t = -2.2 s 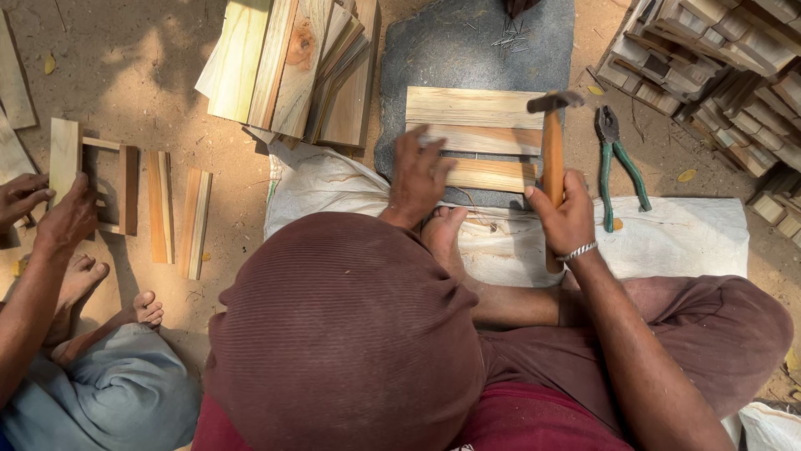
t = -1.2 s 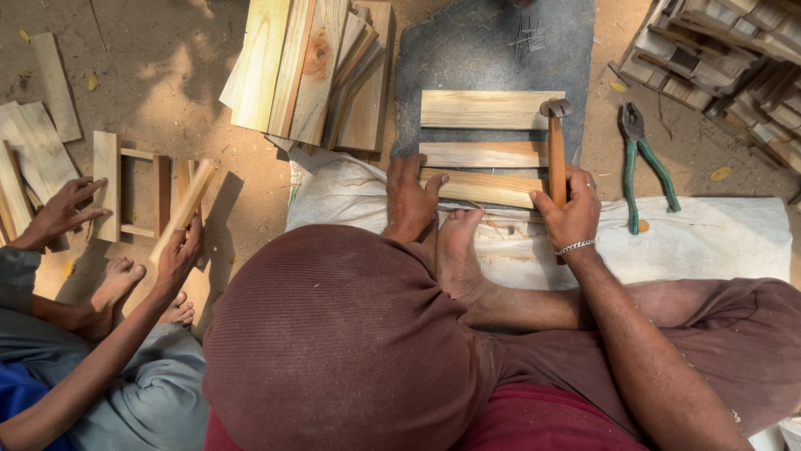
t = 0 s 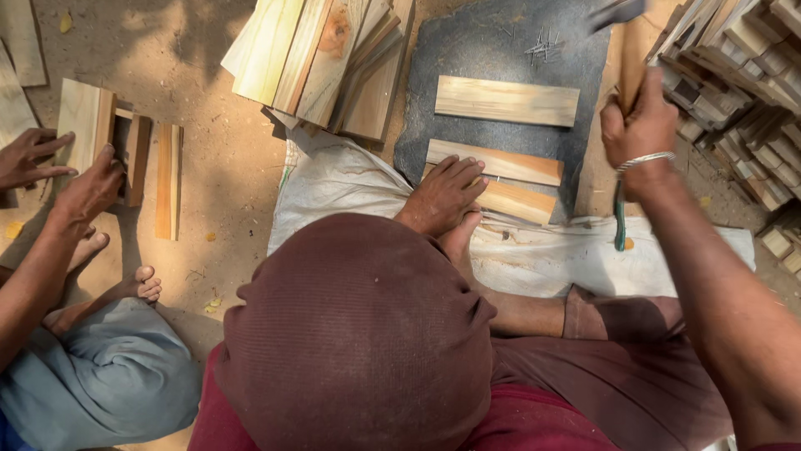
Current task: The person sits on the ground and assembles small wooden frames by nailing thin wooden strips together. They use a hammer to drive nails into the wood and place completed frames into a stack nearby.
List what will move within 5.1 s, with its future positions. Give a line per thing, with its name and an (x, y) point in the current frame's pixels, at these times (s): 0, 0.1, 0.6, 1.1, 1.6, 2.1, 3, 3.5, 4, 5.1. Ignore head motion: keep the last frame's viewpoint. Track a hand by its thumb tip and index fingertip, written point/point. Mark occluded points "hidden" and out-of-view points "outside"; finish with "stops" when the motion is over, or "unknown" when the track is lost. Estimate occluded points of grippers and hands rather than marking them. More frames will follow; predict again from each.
claw hammer with wooden handle: (631, 78) (574, 124) (587, 234) (545, 209) (546, 192) (621, 226) (564, 228) (551, 214) (635, 229) (565, 193)
orange and white wooden strip: (496, 162) (502, 153) (511, 181) (516, 157) (500, 150) (499, 159) (496, 167) (492, 163) (507, 132) (490, 160)
yellow-orange wooden strip: (503, 198) (511, 189) (493, 204) (499, 162) (487, 160) (500, 165) (496, 190) (491, 187) (505, 142) (490, 167)
left hand: (478, 208)/(484, 180) (481, 204)/(487, 177) (454, 216)/(464, 177) (443, 159)/(447, 156) (437, 174)/(445, 151) (484, 180)/(498, 159) (458, 212)/(476, 180) (450, 214)/(466, 180) (94, 185)/(152, 174) (527, 59)/(534, 61)
right hand: (605, 107)/(621, 86) (580, 145)/(587, 128) (568, 233)/(583, 210) (539, 241)/(551, 192) (539, 226)/(560, 182) (567, 244)/(626, 214) (554, 246)/(586, 205) (538, 228)/(565, 183) (595, 225)/(672, 209) (549, 228)/(572, 193)

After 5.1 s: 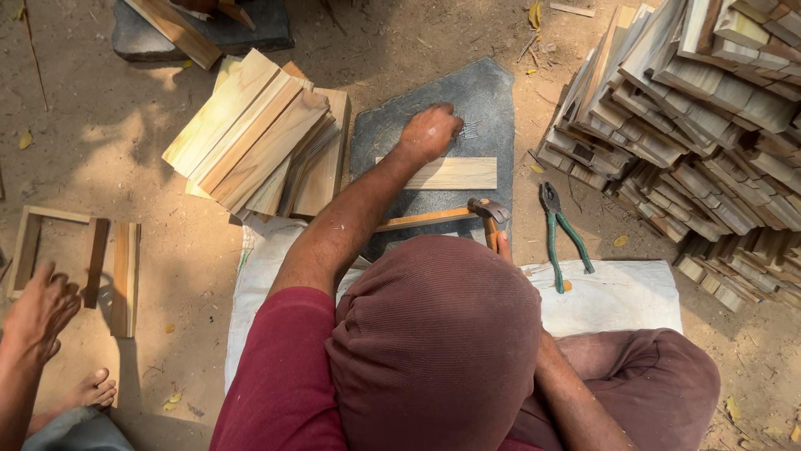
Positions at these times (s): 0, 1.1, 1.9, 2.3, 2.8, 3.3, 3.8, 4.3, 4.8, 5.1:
claw hammer with wooden handle: (497, 241) (497, 251) (494, 250) (494, 251) (477, 254) (492, 255) (463, 251) (489, 233) (477, 260) (461, 242)
orange and white wooden strip: (428, 218) (444, 211) (440, 211) (442, 212) (435, 218) (433, 212) (430, 221) (431, 229) stops
yellow-orange wooden strip: (429, 224) (444, 219) (441, 219) (442, 219) (438, 225) (436, 218) (433, 227) (435, 238) (433, 259) (431, 256)
left hand: (448, 132)/(454, 133) (426, 203)/(427, 202) (431, 209)/(431, 211) (431, 210)/(430, 212) (433, 214)/(433, 213) (430, 218)/(429, 218) (428, 227)/(426, 201) (426, 231)/(427, 207) (429, 243)/(422, 225) (429, 241)/(421, 226)
right hand: (489, 274)/(503, 240) (483, 267)/(507, 228) (483, 267)/(506, 229) (482, 268)/(505, 230) (483, 282)/(489, 236) (478, 276)/(489, 236) (486, 281)/(482, 242) (488, 262)/(492, 210) (472, 278)/(480, 237) (459, 261)/(467, 220)

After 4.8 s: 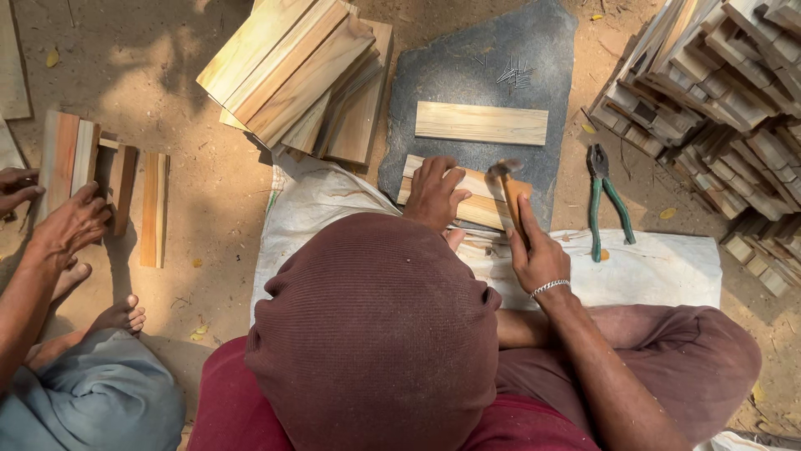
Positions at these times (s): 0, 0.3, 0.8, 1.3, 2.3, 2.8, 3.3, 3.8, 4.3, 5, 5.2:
claw hammer with wooden handle: (519, 213) (504, 193) (541, 197) (557, 214) (611, 90) (536, 128) (580, 200) (738, 261) (610, 218) (799, 268) (636, 217)
wide pale wooden plank: (482, 123) (482, 123) (479, 117) (482, 137) (473, 141) (467, 149) (496, 147) (500, 159) (500, 165) (590, 141) (582, 144)
orange and white wooden strip: (473, 183) (471, 181) (471, 172) (478, 173) (478, 178) (474, 186) (486, 173) (488, 174) (490, 179) (570, 162) (563, 164)
yellow-orange wooden strip: (471, 209) (469, 206) (463, 197) (475, 198) (477, 203) (470, 210) (481, 189) (482, 182) (484, 187) (556, 176) (549, 179)
left hand: (469, 192)/(463, 172) (469, 190)/(462, 174) (458, 140)/(462, 113) (431, 162)/(421, 137) (467, 217)/(472, 161) (456, 217)/(462, 167) (444, 159)/(425, 106) (426, 165)/(431, 151) (424, 171)/(433, 157) (575, 145)/(580, 131) (567, 144)/(571, 130)
right hand: (511, 231)/(527, 189) (499, 213)/(513, 170) (526, 204)/(529, 193) (549, 200)/(543, 202) (583, 103)/(593, 97) (550, 139)/(549, 127) (562, 186)/(569, 184) (604, 229)/(615, 226) (579, 224)/(596, 218) (763, 266)/(759, 237) (627, 225)/(623, 216)

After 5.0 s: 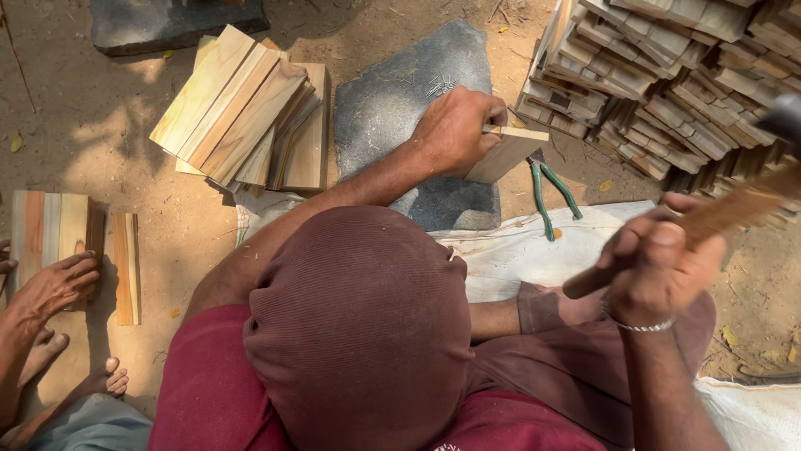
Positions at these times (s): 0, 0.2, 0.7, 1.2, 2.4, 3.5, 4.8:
claw hammer with wooden handle: (701, 219) (566, 199) (502, 311) (501, 303) stops
wide pale wooden plank: (511, 138) (503, 142) (458, 121) (633, 159) hidden hidden hidden
orange and white wooden strip: (497, 159) (490, 162) (451, 151) (560, 173) hidden hidden hidden
yellow-orange wooden strip: (486, 174) (479, 177) (444, 169) (504, 183) hidden hidden hidden
pink-streaked wooden plank: (26, 238) (26, 238) (26, 238) (26, 238) (26, 238) (26, 238) (398, 139)
narrow grey-white wooden strip: (51, 236) (51, 236) (51, 236) (51, 236) (51, 236) (51, 236) (391, 162)
yellow wooden strip with orange knot: (74, 232) (74, 232) (74, 232) (74, 232) (74, 232) (74, 232) (400, 185)
left hand: (498, 144)/(499, 130) (490, 144)/(491, 130) (463, 139)/(452, 123) (394, 66)/(407, 53) (261, 143)/(222, 117) (245, 183)/(166, 169) (378, 205)/(352, 158)
right hand: (657, 223)/(653, 198) (548, 207)/(547, 200) (485, 290)/(488, 292) (614, 253)/(662, 207) (653, 115)/(688, 85) (226, 26)/outside (439, 192)/(454, 151)

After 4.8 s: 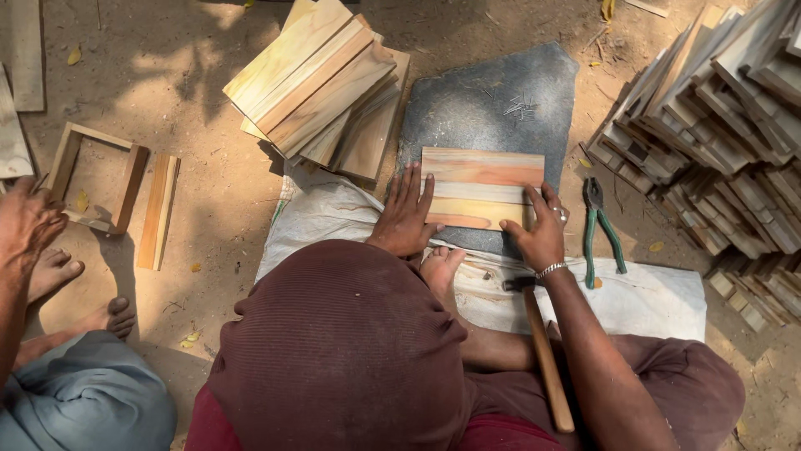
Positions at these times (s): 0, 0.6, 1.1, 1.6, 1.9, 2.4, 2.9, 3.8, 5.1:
claw hammer with wooden handle: (546, 351) (546, 351) (546, 351) (546, 351) (546, 351) (546, 351) (536, 351) (535, 260) (522, 246)
narrow grey-white wooden strip: (479, 193) (496, 187) stops
yellow wooden strip with orange knot: (476, 214) (488, 217) (480, 209) (476, 195) (472, 198) (482, 199) (488, 196) (487, 200) (483, 203)
left hand: (443, 225)/(430, 174) (437, 219)/(426, 209) (472, 125)/(470, 120) (493, 111)/(492, 100) (485, 107)/(491, 100) (486, 186)/(486, 184) (484, 193)/(484, 193) stops
right hand: (505, 224)/(530, 187) (534, 229)/(548, 206) (533, 243)/(556, 217) (521, 218)/(538, 183) (522, 217)/(527, 192) (520, 212)/(522, 198) (517, 320)/(531, 277) (526, 274)/(538, 263) (520, 270)/(537, 264)

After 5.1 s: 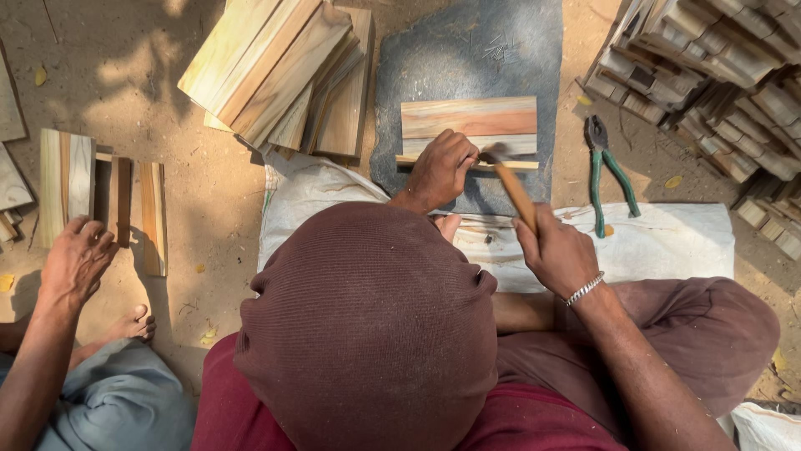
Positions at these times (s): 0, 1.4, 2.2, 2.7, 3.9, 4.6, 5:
claw hammer with wooden handle: (522, 203) (531, 196) (534, 201) (531, 176) (573, 163) (545, 83) (555, 184)
pink-streaked wooden plank: (468, 116) (468, 116) (468, 116) (468, 116) (480, 100) (466, 101) (466, 101)
narrow grey-white wooden strip: (484, 144) (484, 144) (484, 144) (484, 144) (484, 144) (466, 154) (473, 171)
yellow wooden strip with orange knot: (476, 163) (470, 165) (467, 182) (464, 187) (469, 188) (474, 187) (474, 200)
left hand: (475, 157)/(473, 157) (470, 169)/(468, 148) (464, 198)/(462, 177) (428, 180)/(415, 154) (442, 120)/(446, 107) (460, 198)/(466, 170) (457, 220)/(461, 168)
right hand: (520, 227)/(537, 219) (522, 202)/(535, 210) (524, 215)/(538, 230) (513, 189)/(528, 179) (554, 189)/(559, 178) (553, 118)/(554, 101) (542, 200)/(547, 189)

